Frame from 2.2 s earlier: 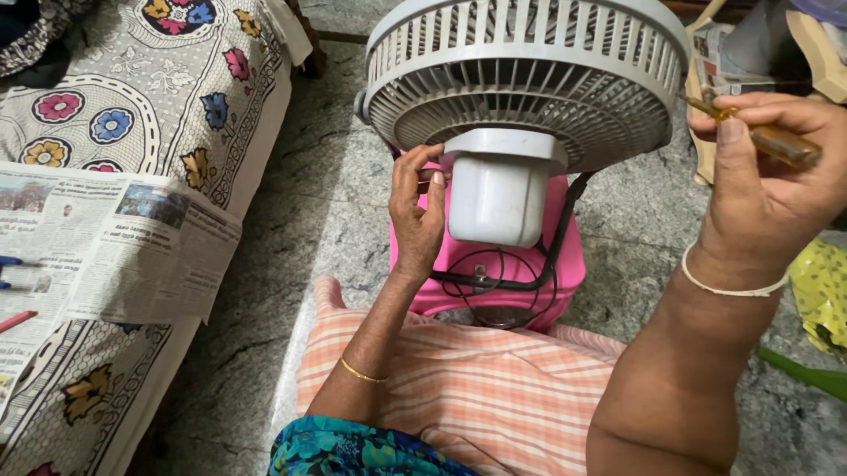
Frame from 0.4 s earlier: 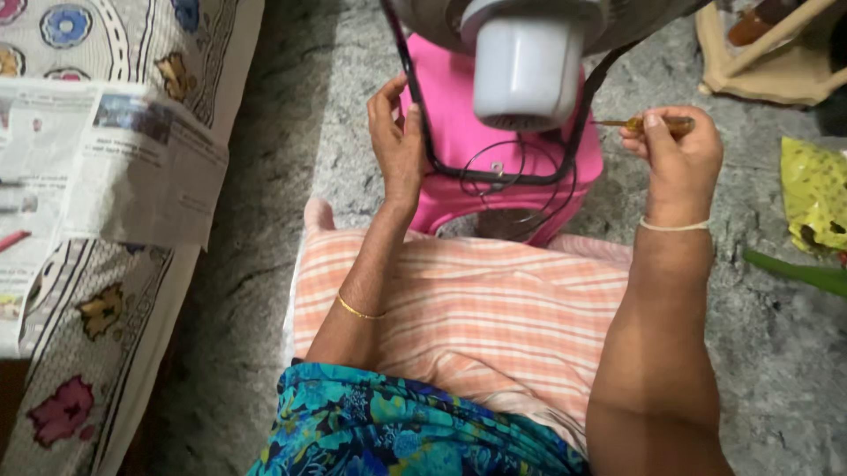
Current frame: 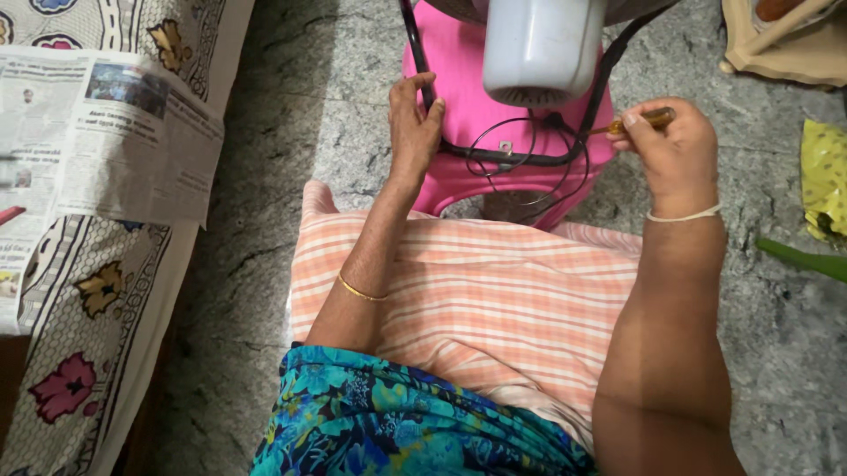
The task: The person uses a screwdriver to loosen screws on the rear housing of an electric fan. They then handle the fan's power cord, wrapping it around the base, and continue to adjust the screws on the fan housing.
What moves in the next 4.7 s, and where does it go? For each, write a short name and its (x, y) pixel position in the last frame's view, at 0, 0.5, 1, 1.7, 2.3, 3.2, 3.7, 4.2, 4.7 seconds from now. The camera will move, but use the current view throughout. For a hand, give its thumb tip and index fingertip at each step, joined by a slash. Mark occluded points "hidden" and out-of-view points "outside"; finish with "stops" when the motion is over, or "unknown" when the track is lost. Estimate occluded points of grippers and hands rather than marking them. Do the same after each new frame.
amber-handled screwdriver: (639, 123) (676, 101) (618, 140) (825, 133) (828, 87) (782, 83) outside outside outside
black power cord with plug: (527, 152) (521, 134) (534, 132) (579, 132) (633, 89) (669, 110) (638, 81) (637, 82) (652, 84)
left hand: (441, 101)/(429, 74) (499, 116)/(496, 112) (527, 126)/(505, 138) (666, 86)/(686, 39) (650, 83)/(672, 25) (644, 104)/(655, 140) (631, 80)/(659, 77) (629, 86)/(656, 63) (629, 85)/(660, 62)
right hand: (629, 112)/(633, 110) (652, 95)/(649, 102) (604, 148)/(617, 140) (805, 140)/(788, 129) (795, 73)/outside (714, 103)/(724, 80) outside (786, 104)/(794, 92) (773, 107)/(778, 94)

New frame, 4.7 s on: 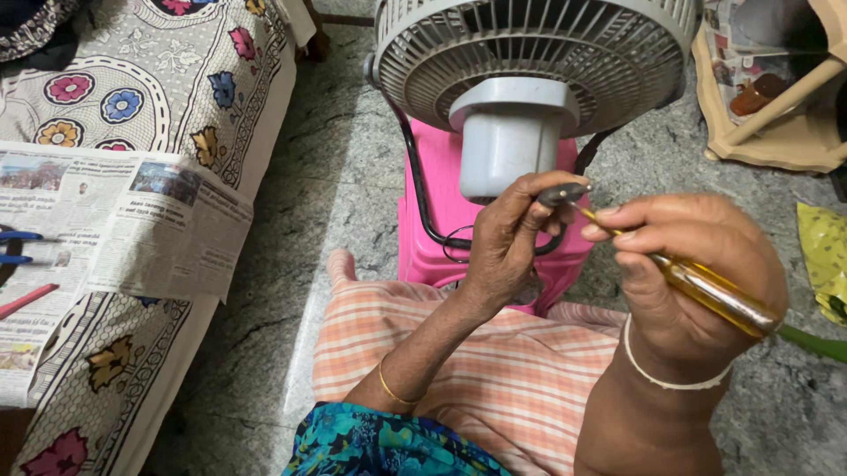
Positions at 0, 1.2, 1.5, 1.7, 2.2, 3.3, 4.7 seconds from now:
amber-handled screwdriver: (682, 274) (675, 273) (702, 233) (655, 200) (704, 217) (725, 277) (708, 273)
black power cord with plug: (545, 212) (552, 209) (541, 199) (583, 201) (618, 201) (647, 209) (676, 207)
left hand: (552, 199)/(576, 181) (553, 204)/(578, 188) (542, 197)/(566, 182) (576, 212)/(590, 207) (585, 217)/(600, 221) (580, 239)/(591, 228) (585, 247)/(587, 206)
right hand: (620, 237)/(631, 224) (624, 255)/(637, 235) (643, 201)/(652, 198) (617, 198)/(627, 188) (647, 205)/(666, 196) (701, 194)/(681, 181) (655, 204)/(666, 194)

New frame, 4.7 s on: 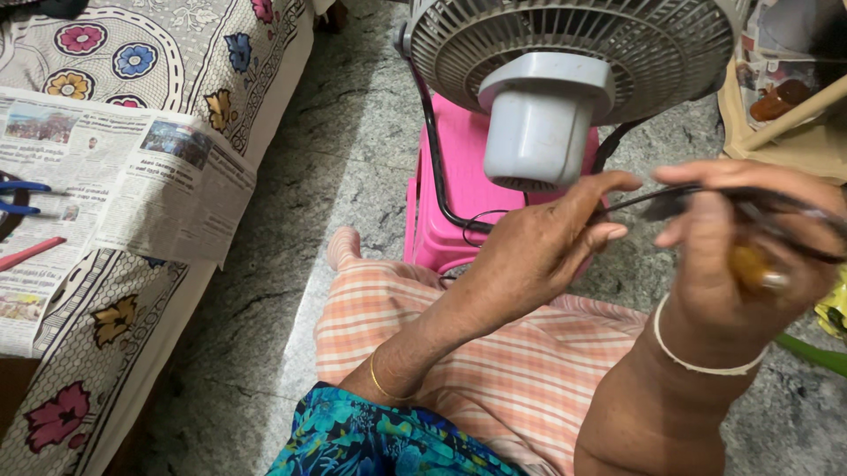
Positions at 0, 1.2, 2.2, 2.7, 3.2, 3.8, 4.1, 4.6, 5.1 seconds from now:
amber-handled screwdriver: (752, 267) hidden (667, 258) (831, 238) (680, 251) (661, 250) (713, 248) (803, 226) (773, 275)
black power cord with plug: (721, 198) (704, 178) (653, 211) (716, 157) (695, 212) (646, 211) (688, 207) (735, 207) (736, 211)
left hand: (617, 235)/(622, 194) (589, 208)/(594, 187) (600, 210)/(588, 185) (593, 199)/(592, 175) (599, 235)/(595, 215) (598, 213)/(585, 192) (600, 209)/(590, 185) (599, 258)/(633, 237) (610, 235)/(599, 217)
right hand: (701, 193)/(714, 183) outside/(817, 205) (593, 251)/(602, 223) (775, 183)/(774, 181) (624, 194)/(637, 197) (600, 238)/(612, 197) (645, 207)/(651, 202) (743, 210)/(736, 190) (702, 210)/(731, 193)

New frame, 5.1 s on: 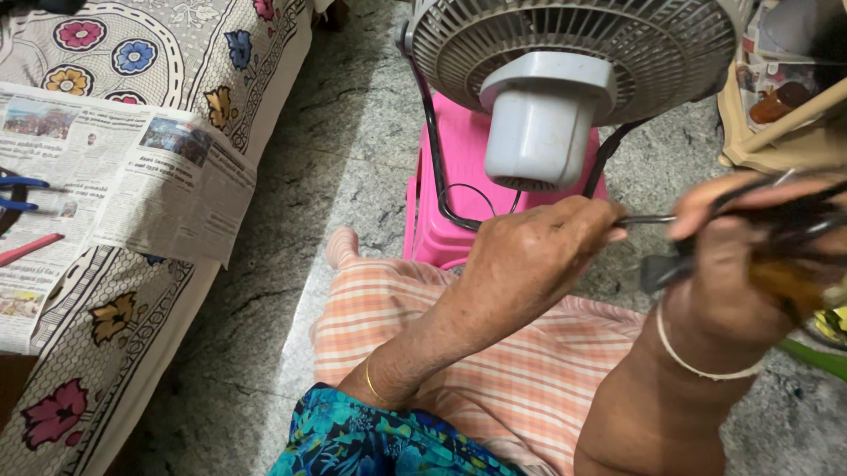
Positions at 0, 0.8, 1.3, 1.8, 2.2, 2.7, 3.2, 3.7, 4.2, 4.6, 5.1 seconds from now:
amber-handled screwdriver: (783, 283) (815, 237) (784, 263) hidden hidden hidden hidden (573, 211) (531, 213) (503, 187) (520, 175)
black power cord with plug: (748, 218) (724, 188) (733, 228) (731, 214) (735, 234) (743, 268) (697, 270) (554, 189) (512, 150) (481, 154) (476, 168)
left hand: (620, 240)/(609, 221) (602, 218)/(598, 182) (616, 246)/(619, 216) (547, 210)/(568, 167) (557, 227)/(583, 180) (601, 222)/(593, 179) (568, 217)/(566, 182) (522, 185)/(525, 156) (544, 162)/(521, 117) (477, 125)/(480, 115) (486, 144)/(482, 132)
right hand: (713, 216)/(742, 200) (755, 179)/(722, 207) (716, 231)/(690, 224) outside/(823, 265) (831, 274)/(818, 295) outside/(833, 290) (825, 267)/(804, 291) (541, 217)/(546, 191) (502, 204)/(529, 157) (510, 212)/(511, 148) (500, 188)/(509, 161)

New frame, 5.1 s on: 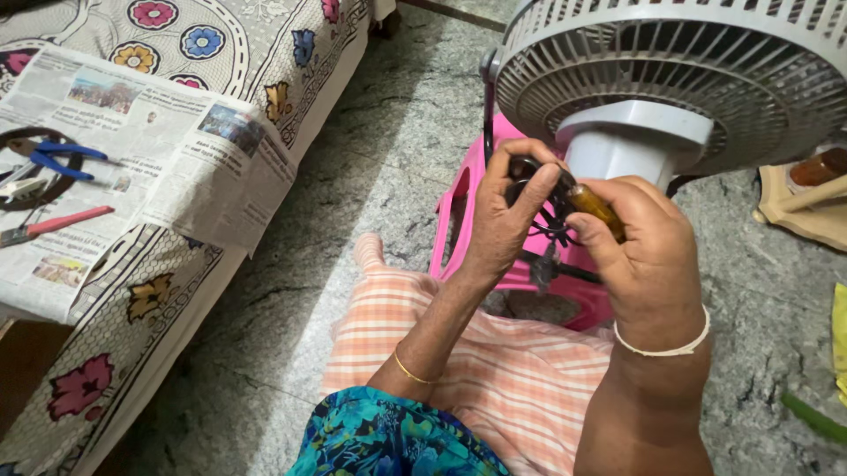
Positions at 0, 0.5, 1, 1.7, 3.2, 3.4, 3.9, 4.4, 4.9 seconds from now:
amber-handled screwdriver: (592, 209) (662, 201) (690, 205) (634, 244) (724, 233) (680, 213) (765, 207) (788, 224) (818, 213)
black power cord with plug: (543, 196) (618, 187) (548, 183) (592, 213) (640, 184) (626, 191) (613, 173) (624, 187) (636, 212)
left hand: (553, 173)/(549, 160) (661, 236)/(587, 145) (573, 172)/(571, 158) (591, 204)/(598, 152) (611, 205)/(625, 214) (597, 202)/(619, 231) (596, 183)/(607, 160) (603, 199)/(620, 197) (596, 205)/(607, 195)
right hand: (569, 219)/(582, 194) (624, 207)/(637, 192) (659, 217)/(662, 190) (589, 245)/(606, 215) (648, 199)/(729, 122) (637, 214)/(681, 152) (718, 190)/(721, 172) (731, 217)/(719, 204) (763, 198)/(784, 191)

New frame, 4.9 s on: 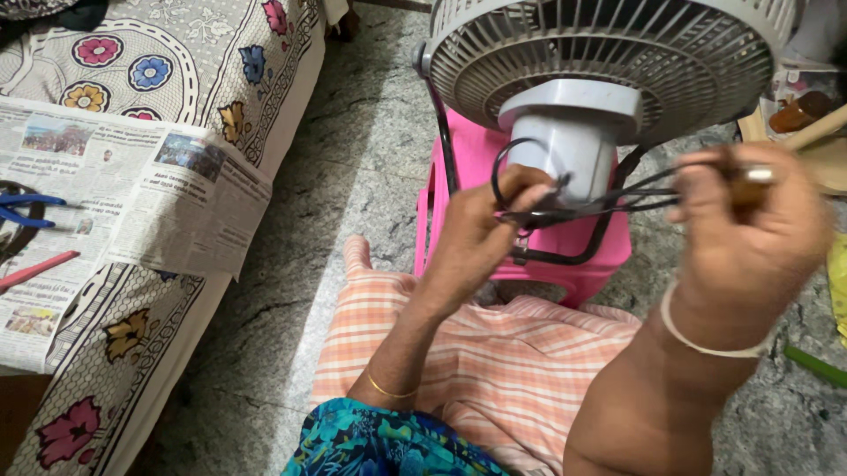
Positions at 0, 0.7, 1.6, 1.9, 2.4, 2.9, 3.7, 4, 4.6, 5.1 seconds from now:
amber-handled screwdriver: (744, 182) (777, 258) (638, 281) (677, 263) (607, 263) (655, 259) (673, 273) (631, 250) (662, 267) (823, 237)
black power cord with plug: (576, 198) (620, 246) (541, 219) (536, 226) (485, 223) (532, 198) (559, 298) (533, 189) (587, 232) (653, 209)
left hand: (538, 194)/(550, 184) (599, 295)/(593, 155) (577, 279)/(571, 141) (559, 234)/(567, 180) (499, 196)/(490, 179) (556, 276)/(550, 177) (574, 250)/(568, 202) (494, 170)/(494, 155) (563, 240)/(563, 205) (542, 240)/(555, 217)
right hand: (690, 172)/(711, 163) (694, 255)/(687, 228) (567, 261)/(568, 233) (596, 236)/(622, 189) (553, 262)/(547, 204) (594, 226)/(623, 192) (599, 245)/(622, 188) (591, 241)/(593, 181) (604, 250)/(608, 225) (765, 193)/(768, 190)

